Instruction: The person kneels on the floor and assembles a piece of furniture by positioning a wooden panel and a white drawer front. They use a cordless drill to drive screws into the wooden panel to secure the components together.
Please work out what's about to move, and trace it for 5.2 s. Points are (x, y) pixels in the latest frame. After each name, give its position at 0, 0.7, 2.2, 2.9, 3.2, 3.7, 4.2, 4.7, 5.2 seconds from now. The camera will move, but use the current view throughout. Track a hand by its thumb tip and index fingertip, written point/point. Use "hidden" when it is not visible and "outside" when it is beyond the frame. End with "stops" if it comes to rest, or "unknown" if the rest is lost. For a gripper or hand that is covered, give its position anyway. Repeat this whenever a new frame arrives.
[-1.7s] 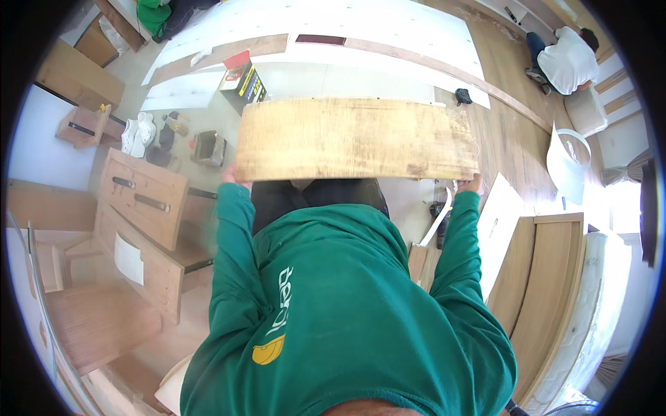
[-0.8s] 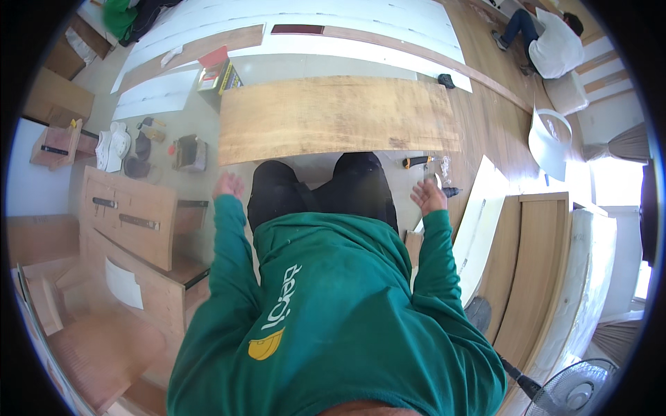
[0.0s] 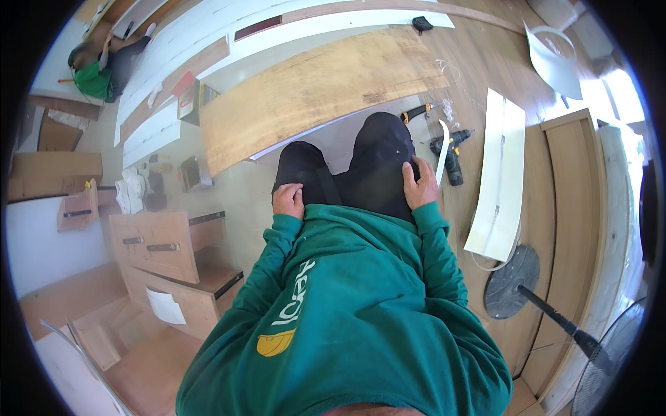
plywood panel: (325, 88) (325, 88) (325, 88) (325, 88) (325, 88) (325, 88) (319, 92) (312, 82) (283, 40)
white laminate sheet: (499, 175) (499, 175) (502, 169) (549, 148) (519, 101) (440, 132) (465, 144) (477, 165) (479, 170)
left hand: (301, 191)/(300, 186) (287, 125)/(300, 122) (302, 173)/(303, 170) (315, 167)/(315, 164) (311, 166)/(312, 162) (314, 166)/(314, 162) (320, 135)/(312, 118) (290, 98)/(297, 85) (225, 28)/(231, 17)
right hand: (408, 165)/(416, 158) (441, 183)/(441, 179) (467, 241)/(487, 232) (586, 195)/(594, 198) (577, 172)/(579, 160) (463, 226)/(463, 215) (497, 231)/(492, 220) (468, 271)/(473, 257) (462, 271)/(469, 261)

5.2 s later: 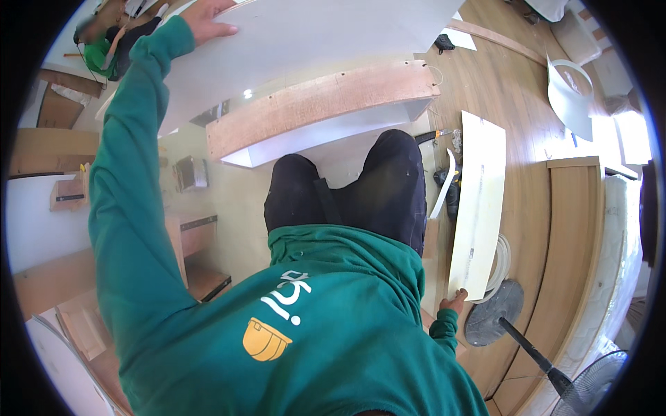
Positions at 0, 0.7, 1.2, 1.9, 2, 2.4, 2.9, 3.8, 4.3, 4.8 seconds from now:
plywood panel: (297, 44) (321, 34) (332, 113) (327, 114) (327, 114) (327, 114) (327, 114) (327, 114) (324, 113) (324, 108)
left hand: (233, 30)/(242, 16) (253, 66)/(261, 49) (312, 157)/(319, 141) (298, 195)/(296, 192) (298, 195)/(297, 192) (299, 193)/(297, 189) (296, 190)/(294, 186) (222, 198)/(221, 196) (214, 184)/(212, 180) (212, 179)/(210, 175)
right hand: (447, 300)/(455, 291) (454, 303)/(463, 298) (436, 208)/(441, 197) (389, 185)/(391, 174) (389, 184)/(391, 174) (390, 184)/(391, 173) (393, 182)/(394, 170) (443, 144)/(444, 143) (426, 134)/(424, 133) (427, 124)/(423, 124)

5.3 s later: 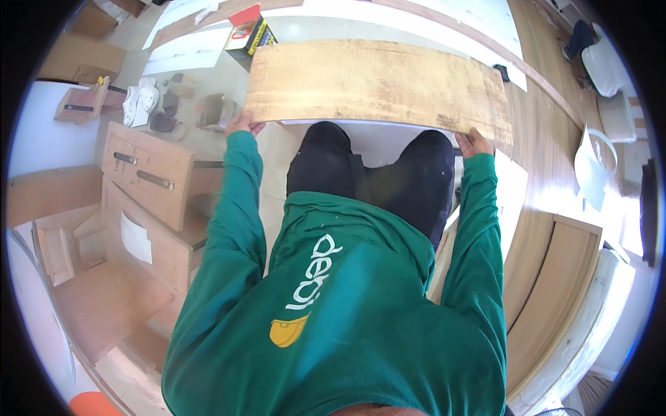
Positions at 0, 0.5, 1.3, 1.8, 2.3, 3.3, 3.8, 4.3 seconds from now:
left hand: (248, 113)/(247, 107) (259, 146)/(254, 142) (334, 159)/(331, 154) (333, 157)/(331, 153) (333, 156)/(331, 153) (321, 160)/(321, 157) (281, 200)/(277, 194) (156, 197)/(155, 197)
right hand: (472, 128)/(467, 128) (463, 151)/(459, 150) (432, 166)/(439, 159) (435, 166)/(440, 159) (435, 166)/(441, 160) (427, 247)/(428, 246) (425, 151)/(423, 145) (205, 158)/(206, 155)

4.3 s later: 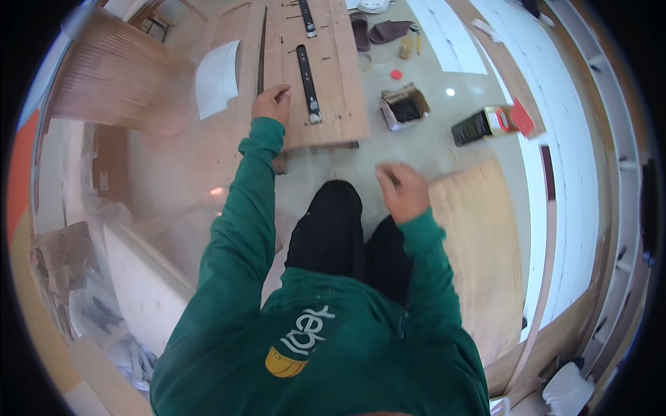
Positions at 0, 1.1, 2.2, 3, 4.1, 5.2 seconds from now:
black and yellow cordless drill: (432, 387) (432, 387) (432, 387) (410, 352) outside (465, 404)
left hand: (287, 93)/(285, 88) (277, 59)/(275, 54) (400, 287)/(401, 299) (404, 315)/(405, 317) (445, 335)/(441, 338) (493, 344)/(492, 349)
right hand: (382, 174)/(383, 169) (327, 28)/(328, 28) (382, 314)/(392, 305) (397, 354)/(405, 358) (446, 415)/(446, 412) (475, 400)/(481, 405)

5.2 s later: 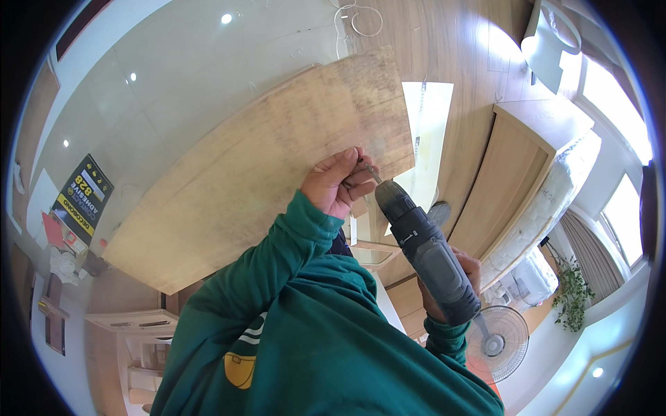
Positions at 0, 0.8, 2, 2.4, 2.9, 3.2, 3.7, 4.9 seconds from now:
plywood panel: (265, 166) (265, 166) (265, 166) (265, 166) (265, 166) (265, 166) (265, 166) (220, 164)
black and yellow cordless drill: (432, 255) (418, 261) (212, 286) (200, 280) (173, 291) (151, 299) (141, 291) (154, 295)
dark screw: (366, 166) (336, 183) (161, 261) (155, 259) (154, 254) (145, 308) (148, 297) (161, 300)
left hand: (348, 152)/(359, 156) (321, 171)/(337, 177) (162, 265)/(159, 257) (158, 263)/(154, 255) (158, 258)/(154, 252) (167, 266)/(166, 256) (187, 278)/(196, 269) (191, 278)/(196, 272)
right hand: (421, 268)/(449, 257) (406, 277)/(433, 264) (207, 319)/(193, 320) (194, 319)/(182, 315) (170, 328)/(155, 328) (154, 336)/(141, 330) (155, 327)/(138, 321) (170, 331)/(154, 321)

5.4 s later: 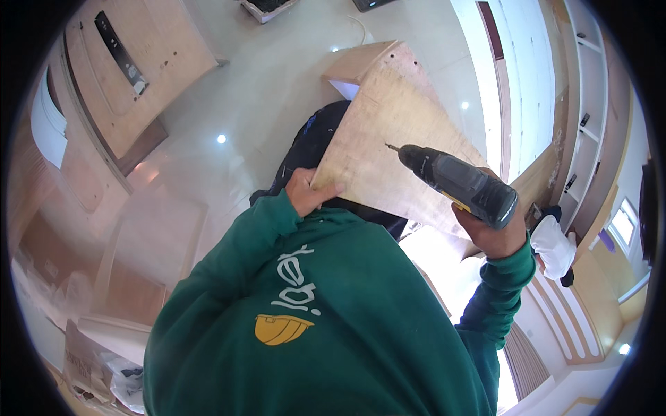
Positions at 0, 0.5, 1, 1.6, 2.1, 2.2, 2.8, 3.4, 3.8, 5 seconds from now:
black and yellow cordless drill: (460, 185) (446, 193) (447, 188) (446, 190) (446, 191) (444, 191) (444, 189) (441, 185) (439, 180) (441, 177)
left hand: (342, 191)/(338, 186) (345, 184)/(337, 180) (345, 183)/(337, 181) (344, 181)/(337, 180) (343, 181)/(337, 180) (343, 182)/(336, 181) (344, 183)/(337, 182) (344, 182)/(337, 180) (343, 181)/(336, 179) (343, 175)/(330, 177)
right hand: (459, 205)/(463, 178) (443, 209)/(447, 186) (443, 207)/(447, 185) (444, 205)/(447, 190) (441, 205)/(447, 190) (438, 207)/(444, 189) (436, 208)/(441, 186) (433, 205)/(441, 185) (431, 202)/(440, 182) (431, 199)/(440, 175)

